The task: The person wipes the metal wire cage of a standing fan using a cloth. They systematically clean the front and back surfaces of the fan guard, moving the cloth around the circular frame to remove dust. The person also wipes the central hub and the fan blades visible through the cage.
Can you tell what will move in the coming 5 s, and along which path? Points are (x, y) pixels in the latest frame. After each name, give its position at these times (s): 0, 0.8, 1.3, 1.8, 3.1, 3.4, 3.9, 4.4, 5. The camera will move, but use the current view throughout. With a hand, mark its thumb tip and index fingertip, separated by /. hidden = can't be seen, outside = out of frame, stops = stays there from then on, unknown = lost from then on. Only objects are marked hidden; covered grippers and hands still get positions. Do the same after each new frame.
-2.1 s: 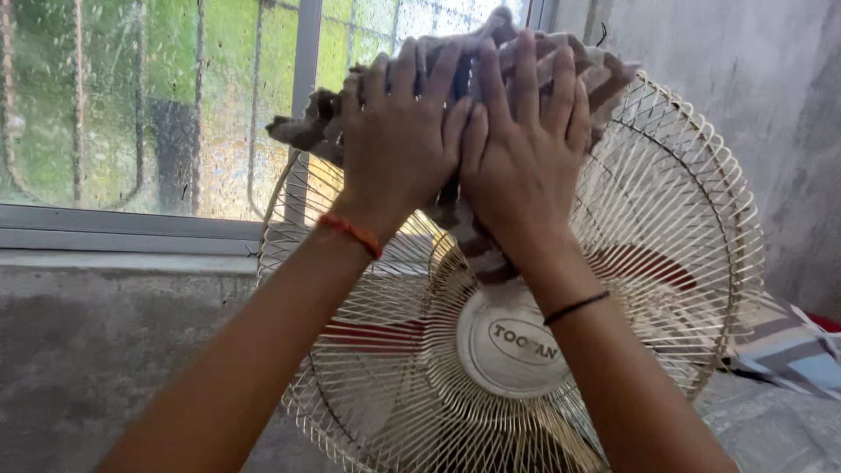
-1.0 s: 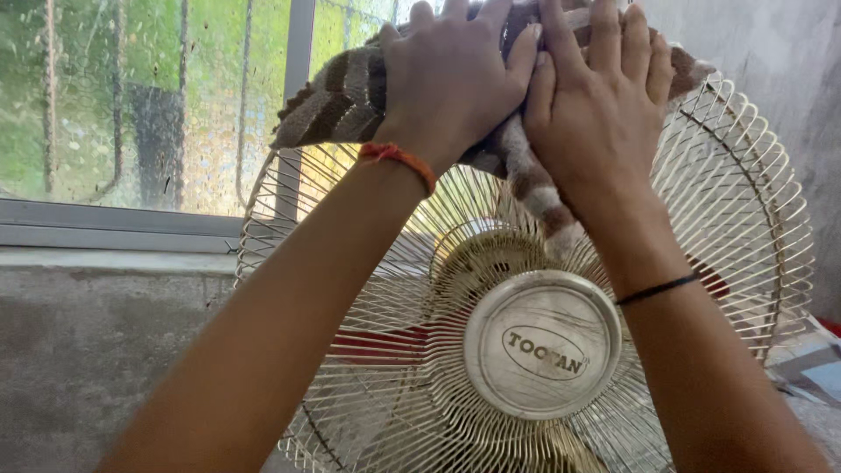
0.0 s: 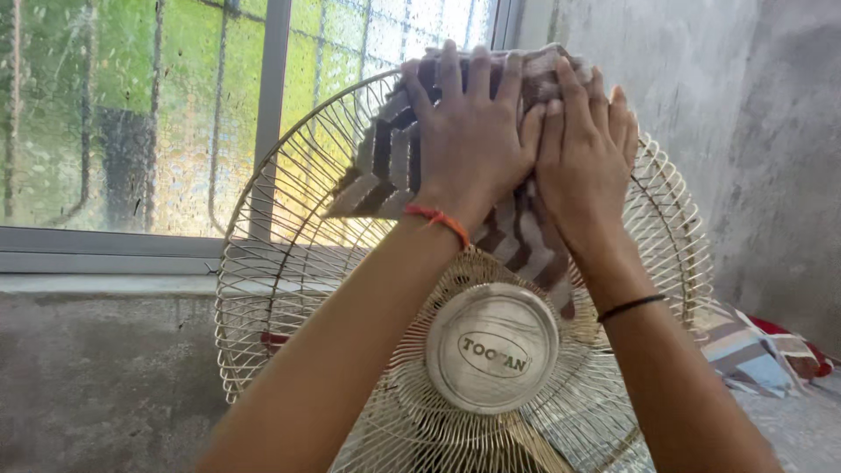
brown and grey zigzag cloth: (486, 177) (477, 234) (528, 197) (533, 247) (535, 360) (526, 201) (497, 152) (521, 240) (456, 130)
left hand: (541, 108)/(511, 58) (559, 212)/(520, 138) (561, 165)/(546, 98) (536, 310)/(526, 237) (564, 336)/(579, 278) (447, 112)/(468, 91) (453, 47)/(438, 44) (489, 214)/(492, 144) (464, 11)/(448, 19)
right hand: (557, 108)/(571, 70) (578, 207)/(564, 187) (564, 136)/(572, 98) (547, 283)/(552, 234) (616, 288)/(617, 274) (630, 114)/(626, 101) (468, 53)/(475, 28) (492, 227)/(514, 167) (455, 74)/(478, 65)

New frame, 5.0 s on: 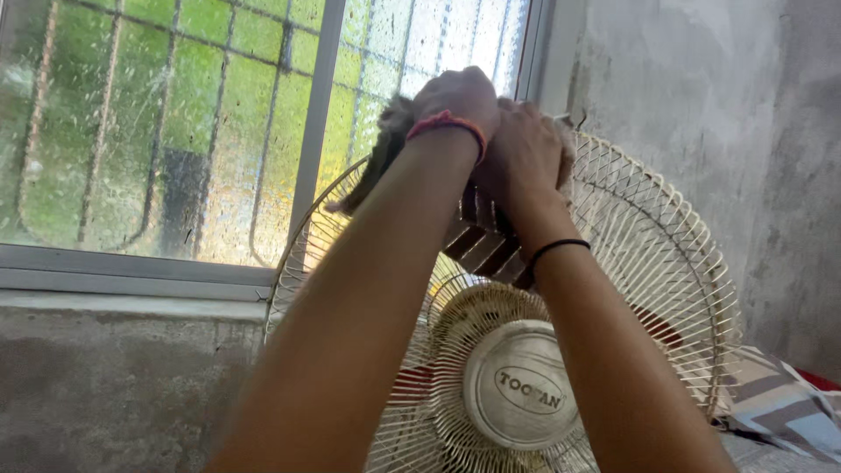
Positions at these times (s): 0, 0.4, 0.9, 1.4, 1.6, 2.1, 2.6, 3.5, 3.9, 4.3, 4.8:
brown and grey zigzag cloth: (470, 191) (465, 201) (458, 277) (465, 202) (462, 218) (440, 254) (484, 190) (456, 263) (526, 226) (522, 247) (501, 294)
left hand: (478, 94)/(464, 98) (464, 126)/(466, 102) (440, 281)/(450, 234) (473, 124)/(471, 121) (464, 155)/(469, 124) (427, 275)/(424, 216) (487, 182)/(464, 121) (457, 310)/(441, 246) (569, 257)/(547, 184) (559, 268)/(547, 205) (528, 319)/(502, 239)
right hand: (470, 144)/(491, 135) (472, 150)/(488, 101) (449, 306)/(483, 252) (480, 163)/(493, 109) (475, 175)/(480, 128) (436, 310)/(447, 251) (495, 218)/(509, 159) (471, 333)/(483, 275) (579, 250)/(603, 202) (572, 270)/(585, 216) (568, 329)/(568, 275)

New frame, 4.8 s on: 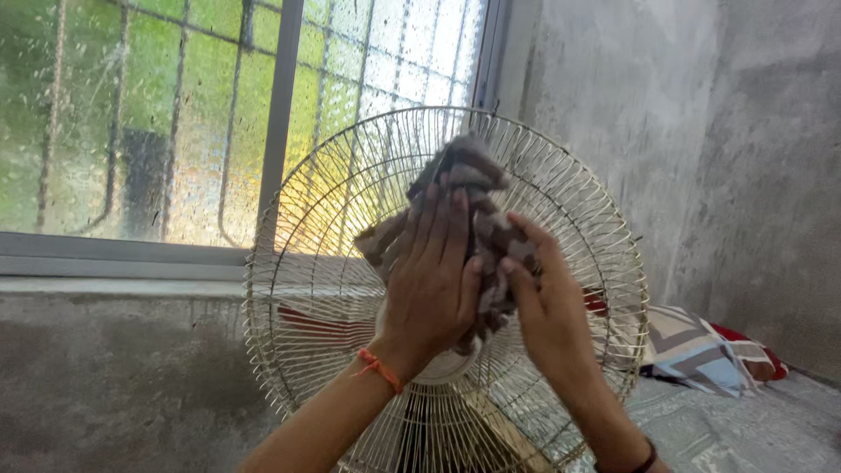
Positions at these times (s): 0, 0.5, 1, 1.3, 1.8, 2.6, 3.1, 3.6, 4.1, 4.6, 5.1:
brown and grey zigzag cloth: (453, 236) (533, 192) (520, 217) (524, 237) (538, 187) (526, 248) (556, 155) (597, 126) (555, 153) (548, 155) (590, 130)
left hand: (474, 255)/(453, 190) (553, 161)/(521, 102) (519, 244)/(495, 182) (530, 234)/(502, 173) (585, 136)/(564, 129) (518, 267)/(527, 212) (592, 113)/(568, 118) (608, 100)/(590, 100) (609, 122)/(577, 126) (590, 116)/(575, 106) (615, 105)/(603, 102)
right hand: (508, 264)/(509, 220) (584, 131)/(618, 92) (543, 216)/(562, 168) (560, 203)/(582, 158) (604, 130)/(592, 153) (526, 263)/(548, 216) (601, 118)/(588, 143) (624, 130)/(610, 146) (610, 131)/(605, 135) (601, 123)/(598, 110) (663, 130)/(645, 129)

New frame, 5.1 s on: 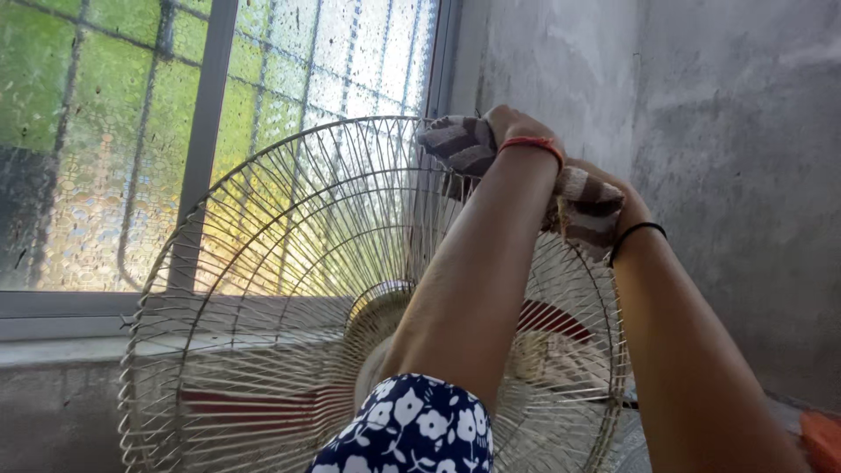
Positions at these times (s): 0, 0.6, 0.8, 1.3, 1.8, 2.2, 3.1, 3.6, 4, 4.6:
brown and grey zigzag cloth: (526, 177) (501, 188) (497, 237) (482, 228) (525, 198) (490, 232) (392, 170) (389, 141) (383, 128) (380, 206)
left hand: (548, 153)/(535, 150) (554, 153)/(525, 162) (541, 208)/(533, 174) (539, 198)/(526, 172) (554, 169)/(533, 165) (545, 207)/(530, 171) (367, 104)/(347, 114) (362, 97)/(353, 116) (367, 85)/(357, 110) (383, 221)/(380, 157)
right hand: (593, 176)/(576, 175) (564, 180)/(563, 164) (540, 242)/(553, 197) (541, 209)/(548, 181) (555, 179)/(550, 203) (547, 218)/(558, 188) (387, 104)/(395, 118) (396, 84)/(397, 109) (380, 77)/(388, 107) (392, 211)/(399, 157)

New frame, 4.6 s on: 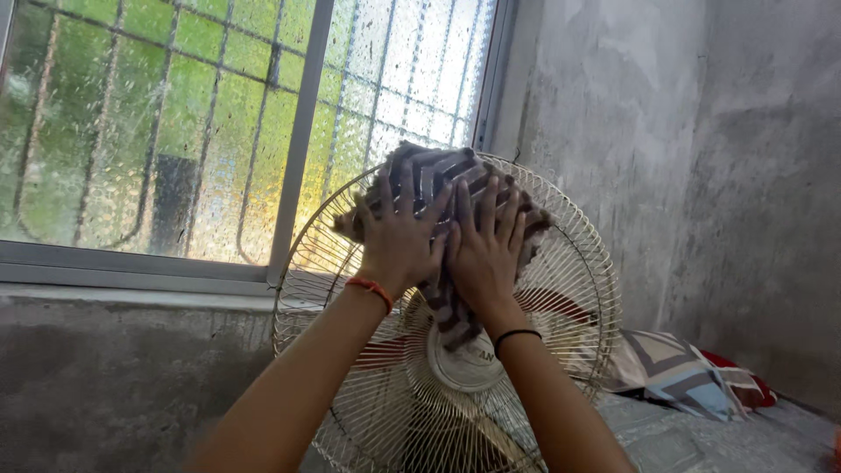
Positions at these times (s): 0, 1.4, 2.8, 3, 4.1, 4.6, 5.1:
brown and grey zigzag cloth: (444, 217) (445, 144) (443, 343) (441, 260) (450, 258) (429, 310) (455, 210)
left hand: (446, 229)/(446, 179) (437, 104)/(426, 122) (451, 355)/(436, 304) (455, 258)/(440, 209) (432, 212)/(423, 226) (424, 329)/(419, 311) (467, 231)/(462, 191)
right hand: (453, 221)/(461, 180) (459, 93)/(469, 125) (456, 370)/(483, 325) (460, 276)/(485, 232) (446, 200)/(453, 215) (440, 307)/(442, 286) (470, 250)/(483, 221)

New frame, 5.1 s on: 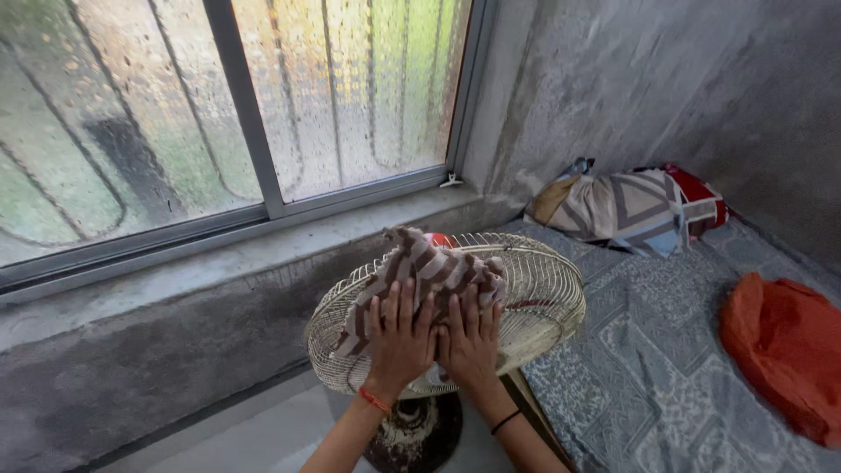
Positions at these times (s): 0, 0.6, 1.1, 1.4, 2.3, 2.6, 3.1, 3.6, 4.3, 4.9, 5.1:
brown and grey zigzag cloth: (427, 289) (431, 287) (427, 317) (415, 303) (477, 358) (477, 297) (506, 397) (545, 259) (548, 312) (476, 285) (485, 306)
left hand: (438, 323)/(431, 290) (437, 262)/(430, 240) (425, 269)/(431, 281) (406, 260)/(408, 266) (469, 392)/(471, 376) (508, 314)/(525, 286) (504, 422)/(493, 414) (580, 271)/(578, 232) (577, 334)/(575, 298) (476, 332)/(443, 299) (460, 289)/(432, 263)
right hand: (442, 325)/(453, 293) (442, 289)/(447, 248) (429, 258)/(440, 270) (427, 246)/(438, 257) (488, 369)/(509, 339) (531, 277)/(555, 246) (505, 391)/(538, 348) (584, 245)/(573, 229) (531, 334)/(534, 312) (468, 273)/(460, 258) (443, 271)/(451, 280)

